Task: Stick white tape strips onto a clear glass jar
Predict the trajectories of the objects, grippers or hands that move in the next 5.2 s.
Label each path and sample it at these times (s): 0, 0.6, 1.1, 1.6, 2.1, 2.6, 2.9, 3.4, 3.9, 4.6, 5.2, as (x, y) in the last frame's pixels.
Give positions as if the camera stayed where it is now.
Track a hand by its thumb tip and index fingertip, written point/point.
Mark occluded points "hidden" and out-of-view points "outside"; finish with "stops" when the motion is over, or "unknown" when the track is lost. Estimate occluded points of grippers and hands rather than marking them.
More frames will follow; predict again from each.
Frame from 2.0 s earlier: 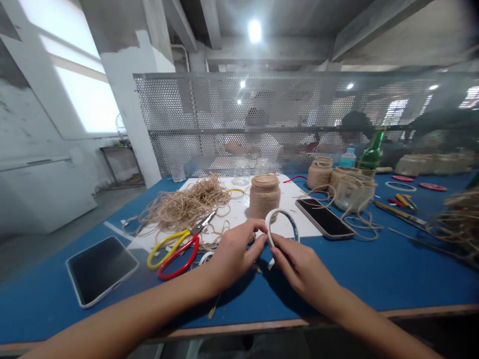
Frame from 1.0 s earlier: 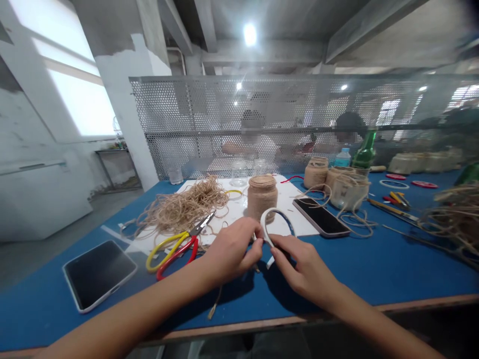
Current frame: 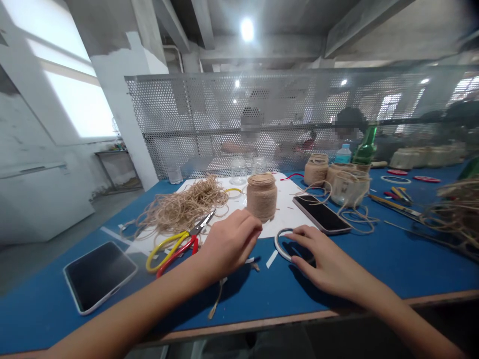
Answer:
small jute twine ball: hidden hidden (245, 220) (253, 223) (257, 223) (256, 222) (254, 220) (257, 221) (257, 219) (255, 218) (259, 223)
left hand: (258, 233)/(260, 236) (258, 243)/(262, 242) (252, 234)/(250, 225) (253, 231)/(253, 220) (253, 234)/(253, 222) (254, 233)/(255, 223) (252, 229)/(254, 215) (255, 230)/(256, 214) (256, 229)/(254, 211) (253, 227)/(255, 213) (257, 232)/(258, 220)
right hand: (294, 257)/(284, 245) (274, 230)/(276, 237) (281, 218)/(288, 228) (271, 214)/(270, 216) (271, 223)/(267, 223) (266, 228)/(260, 226) (269, 228)/(265, 221) (265, 225)/(263, 216) (265, 225)/(260, 214) (272, 220)/(268, 218) (269, 225)/(265, 225)

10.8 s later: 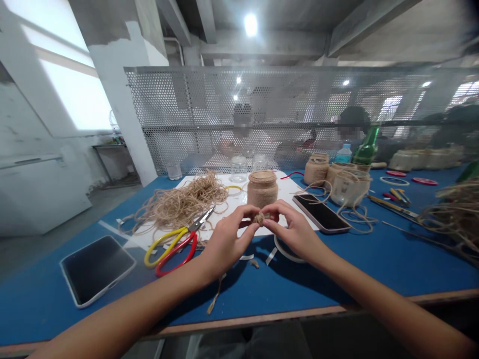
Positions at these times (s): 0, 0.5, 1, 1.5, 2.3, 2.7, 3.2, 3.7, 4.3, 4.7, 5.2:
left hand: (258, 226)/(262, 214) (258, 225)/(262, 212) (258, 226)/(262, 213) (258, 226)/(262, 214) (257, 227)/(261, 214) (257, 230)/(262, 217) (256, 229)/(260, 218) (252, 226)/(257, 215) (249, 220)/(251, 208) (249, 222)/(251, 213) (251, 224)/(251, 216)
right hand: (265, 220)/(261, 215) (265, 220)/(261, 213) (263, 221)/(262, 220) (263, 222)/(262, 221) (267, 218)/(266, 220) (265, 224)/(266, 228) (264, 227)/(265, 232) (261, 221)/(261, 231) (257, 217)/(258, 221) (257, 219)/(260, 222) (257, 223)/(261, 226)

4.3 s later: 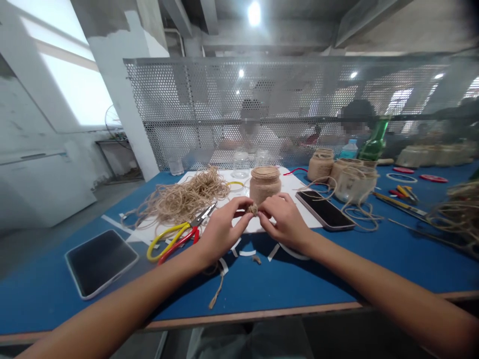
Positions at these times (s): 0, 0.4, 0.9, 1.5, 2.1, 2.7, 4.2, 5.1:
left hand: (251, 216)/(254, 204) (252, 218)/(254, 208) (254, 220)/(254, 212) (255, 222)/(256, 214) (254, 218)/(254, 210) (253, 219)/(255, 209) (252, 220)/(254, 204) (253, 221)/(253, 193)

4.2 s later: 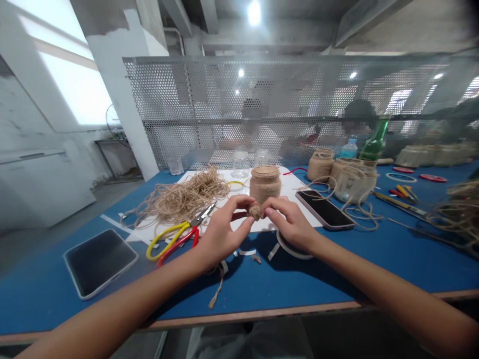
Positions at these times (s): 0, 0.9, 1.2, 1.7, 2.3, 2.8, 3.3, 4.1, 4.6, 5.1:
left hand: (253, 219)/(255, 203) (254, 220)/(255, 192) (259, 223)/(261, 207) (258, 223)/(259, 211) (258, 227)/(263, 212) (259, 227)/(262, 213) (258, 225)/(261, 209) (258, 221)/(259, 208) (259, 222)/(259, 212) (260, 224)/(260, 213)
right hand: (265, 211)/(264, 221) (259, 220)/(261, 210) (264, 220)/(264, 213) (267, 218)/(267, 221) (268, 217)/(268, 221) (267, 221)/(269, 224) (269, 219)/(270, 226) (267, 217)/(270, 225) (267, 216)/(269, 226) (267, 222)/(269, 228)

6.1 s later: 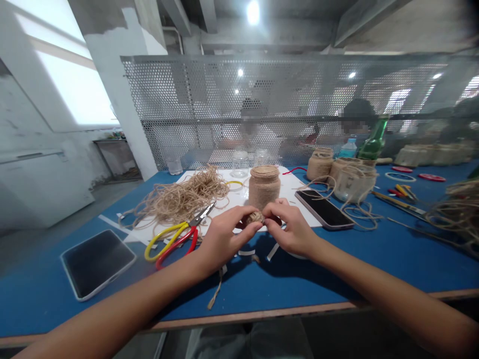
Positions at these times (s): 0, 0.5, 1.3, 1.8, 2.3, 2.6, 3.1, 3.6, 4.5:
right hand: (267, 220)/(270, 227) (265, 223)/(267, 228) (260, 226)/(262, 229) (261, 229)/(261, 232) (258, 223)/(258, 227) (257, 224)/(258, 227) (256, 225)/(260, 229) stops

